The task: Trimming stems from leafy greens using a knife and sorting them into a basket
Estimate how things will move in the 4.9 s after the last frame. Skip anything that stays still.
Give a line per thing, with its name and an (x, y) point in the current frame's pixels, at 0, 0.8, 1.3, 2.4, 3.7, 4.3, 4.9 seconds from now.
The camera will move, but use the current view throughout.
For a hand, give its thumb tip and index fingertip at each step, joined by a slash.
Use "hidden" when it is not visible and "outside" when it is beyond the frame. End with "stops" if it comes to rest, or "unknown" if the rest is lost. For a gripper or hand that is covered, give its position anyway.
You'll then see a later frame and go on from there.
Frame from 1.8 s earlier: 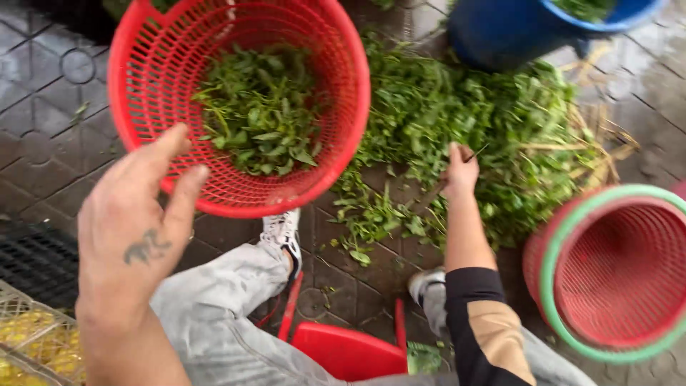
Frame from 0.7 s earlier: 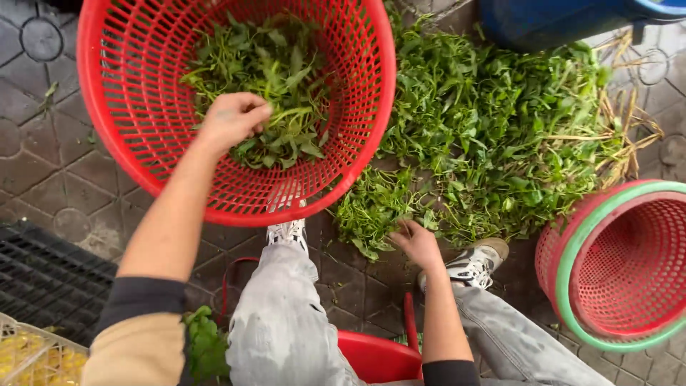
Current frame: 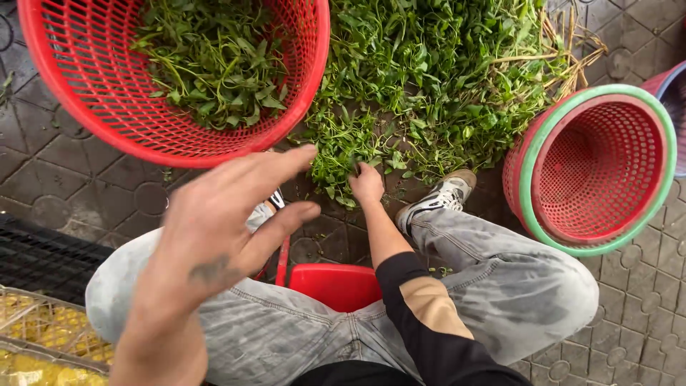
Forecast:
black-handled knife: (357, 169) (418, 208) (394, 215) (392, 206) (340, 158) (383, 194) (390, 215)
left hand: (312, 211)/(310, 155) (366, 165)/(366, 162) (367, 176)/(362, 179) (340, 160)/(332, 153) (290, 130)/(260, 83) (339, 143)/(318, 112) (364, 182)/(363, 170)
right hand: (350, 175)/(355, 168) (388, 184)/(391, 179) (440, 148)/(423, 144) (384, 166)/(384, 171) (332, 155)/(331, 150) (360, 163)/(377, 167) (387, 174)/(394, 188)

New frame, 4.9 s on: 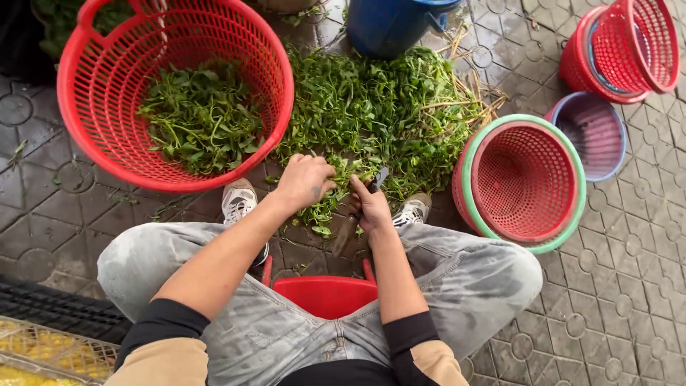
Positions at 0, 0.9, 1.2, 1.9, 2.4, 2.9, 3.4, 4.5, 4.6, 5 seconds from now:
black-handled knife: (359, 210) (380, 208) (373, 199) (373, 190) (327, 227) (362, 211) (371, 214) (341, 192) (338, 185) (368, 196)
leafy green sprig: (343, 175) (338, 181) (346, 179) (310, 122) hidden hidden hidden hidden hidden hidden
left hand: (334, 185)/(333, 177) (327, 181)/(325, 182) (335, 181)/(336, 182) (307, 133)/(309, 126) (253, 147)/(241, 111) (314, 176)/(305, 175) (328, 168)/(326, 175) (269, 165)/(263, 125) (271, 164)/(263, 125) (312, 149)/(312, 144)
right hand: (351, 175)/(359, 187) (408, 168)/(393, 181) (361, 172)/(361, 169) (369, 156)/(366, 149) (290, 217)/(288, 206) (355, 177)/(344, 175) (397, 167)/(363, 169) (306, 180)/(307, 178) (314, 180)/(308, 177) (355, 163)/(357, 166)

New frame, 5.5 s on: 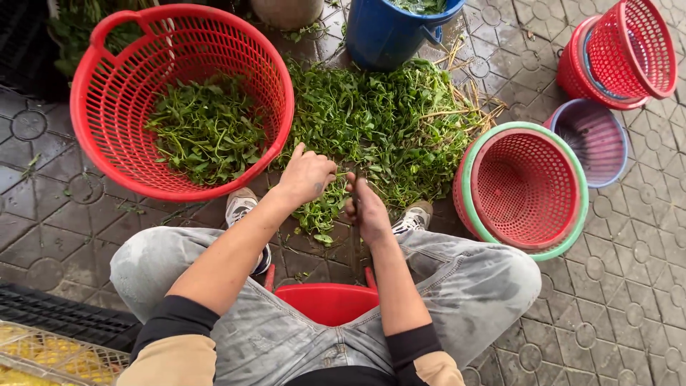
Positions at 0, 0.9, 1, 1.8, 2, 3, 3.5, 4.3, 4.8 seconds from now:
black-handled knife: (356, 212) (307, 241) (349, 225) (370, 137) (373, 159) (363, 210) (356, 218) (373, 150) (373, 170)
handful of leafy greens: (322, 209) (323, 193) (354, 181) hidden hidden hidden hidden hidden hidden
broad-leaved green stem: hidden hidden hidden (363, 129) (352, 131) (328, 188) (302, 199) hidden hidden
clump of leafy greens: hidden hidden hidden hidden hidden hidden hidden (362, 123) (334, 170)
left hand: (335, 177)/(332, 174) (275, 186)/(275, 145) (276, 183)/(274, 142) (284, 223)/(281, 172) (291, 209)/(290, 164) (327, 179)/(320, 182) (292, 179)/(287, 177) unknown
right hand: (361, 177)/(346, 175) (296, 206)/(300, 196) (352, 191)/(353, 187) (363, 139)/(370, 138) (355, 150)/(356, 151) (387, 170)/(355, 170) (389, 187)/(373, 196) (362, 138)/(358, 135) (353, 178)/(354, 176)

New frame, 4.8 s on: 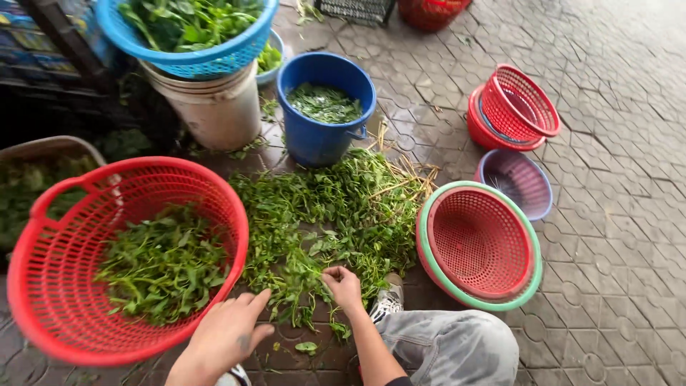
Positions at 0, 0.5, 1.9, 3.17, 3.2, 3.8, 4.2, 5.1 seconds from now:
black-handled knife: (341, 262) (346, 298) (363, 302) (288, 341) (288, 341) (337, 318) (323, 330) (314, 328)
clump of leafy greens: (303, 273) (288, 296) (288, 296) (288, 296) (288, 296) hidden hidden hidden
left hand: (271, 334)/(268, 295) (241, 299)/(238, 275) (278, 300)/(278, 295) (229, 313)/(223, 279) (229, 312)/(223, 280) (297, 302)/(289, 298) (299, 300)/(295, 299) (215, 326)/(206, 283)
right hand: (323, 278)/(324, 275) (326, 277)/(328, 272) (387, 261)/(375, 270) (286, 350)/(289, 341) (286, 349)/(289, 341) (310, 299)/(310, 292) (321, 287)/(314, 285) (272, 311)/(279, 311)

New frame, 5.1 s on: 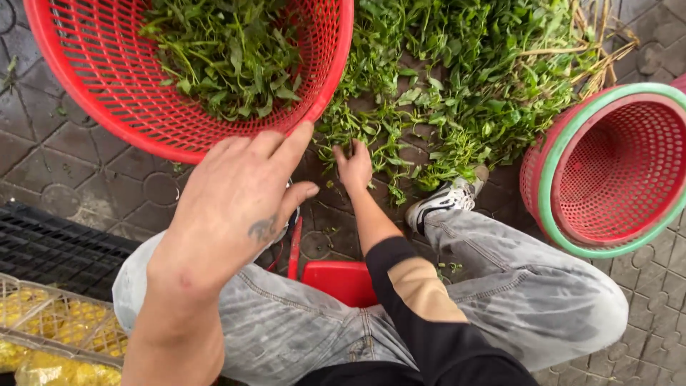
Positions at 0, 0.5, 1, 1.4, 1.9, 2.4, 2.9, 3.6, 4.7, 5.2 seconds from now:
black-handled knife: (396, 203) (390, 198) (398, 207) (394, 202) (394, 203) (395, 205) (417, 219) (396, 190) (432, 216) (426, 210)
leafy green sprig: hidden (373, 178) (389, 178) (298, 117) hidden hidden hidden hidden hidden hidden
leafy green sprig: hidden hidden hidden hidden hidden (369, 186) (410, 208) (272, 46) hidden hidden
thick-stemmed green sprig: hidden hidden hidden hidden hidden hidden hidden hidden (413, 182) (410, 129)
left hand: (309, 188)/(307, 124) (377, 165)/(369, 152) (393, 163)/(391, 163) (290, 98)/(286, 105) (120, 71)/(91, 38) (299, 105)/(289, 92) (385, 168)/(376, 165) (289, 125)/(253, 49) (403, 168)/(417, 155) (395, 142)/(389, 145)
right hand: (340, 147)/(346, 148) (388, 159)/(386, 154) (409, 168)/(404, 153) (415, 157)/(411, 161) (354, 162)/(361, 162) (384, 165)/(386, 168) (463, 174)/(414, 162) (398, 155)/(398, 155) (434, 177)/(433, 171) (430, 185)/(426, 172)

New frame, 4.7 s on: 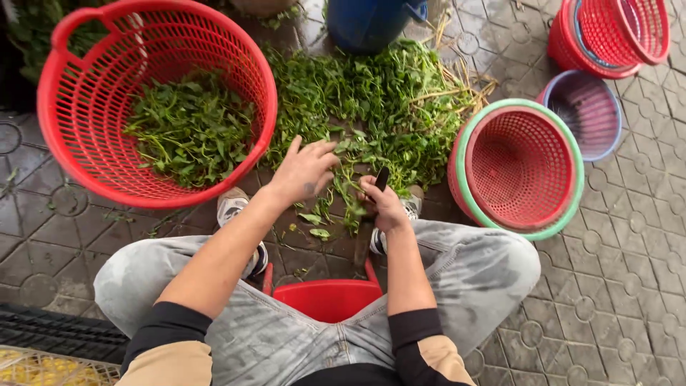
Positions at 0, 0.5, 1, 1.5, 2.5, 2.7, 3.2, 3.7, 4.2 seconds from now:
black-handled knife: (370, 214) (360, 206) (369, 192) (360, 226) (373, 212) (366, 200) (347, 167) (348, 184) (349, 203)
thick-stemmed green sprig: (347, 191) (330, 148) (331, 173) (331, 190) (213, 108) hidden hidden hidden hidden
left hand: (331, 175)/(340, 164) (321, 159)/(319, 163) (345, 180)/(344, 177) (330, 200)/(334, 196) (200, 115)/(183, 95) (194, 115)/(171, 85) (234, 140)/(224, 107) (231, 145)/(220, 107) (317, 168)/(313, 171)
right hand: (361, 182)/(360, 179) (355, 184)/(351, 176) (354, 184)/(347, 178) (340, 173)/(339, 167) (400, 171)/(384, 178) (332, 187)/(336, 188) (332, 146)/(333, 147) (303, 177)/(313, 169) (334, 183)/(337, 180)

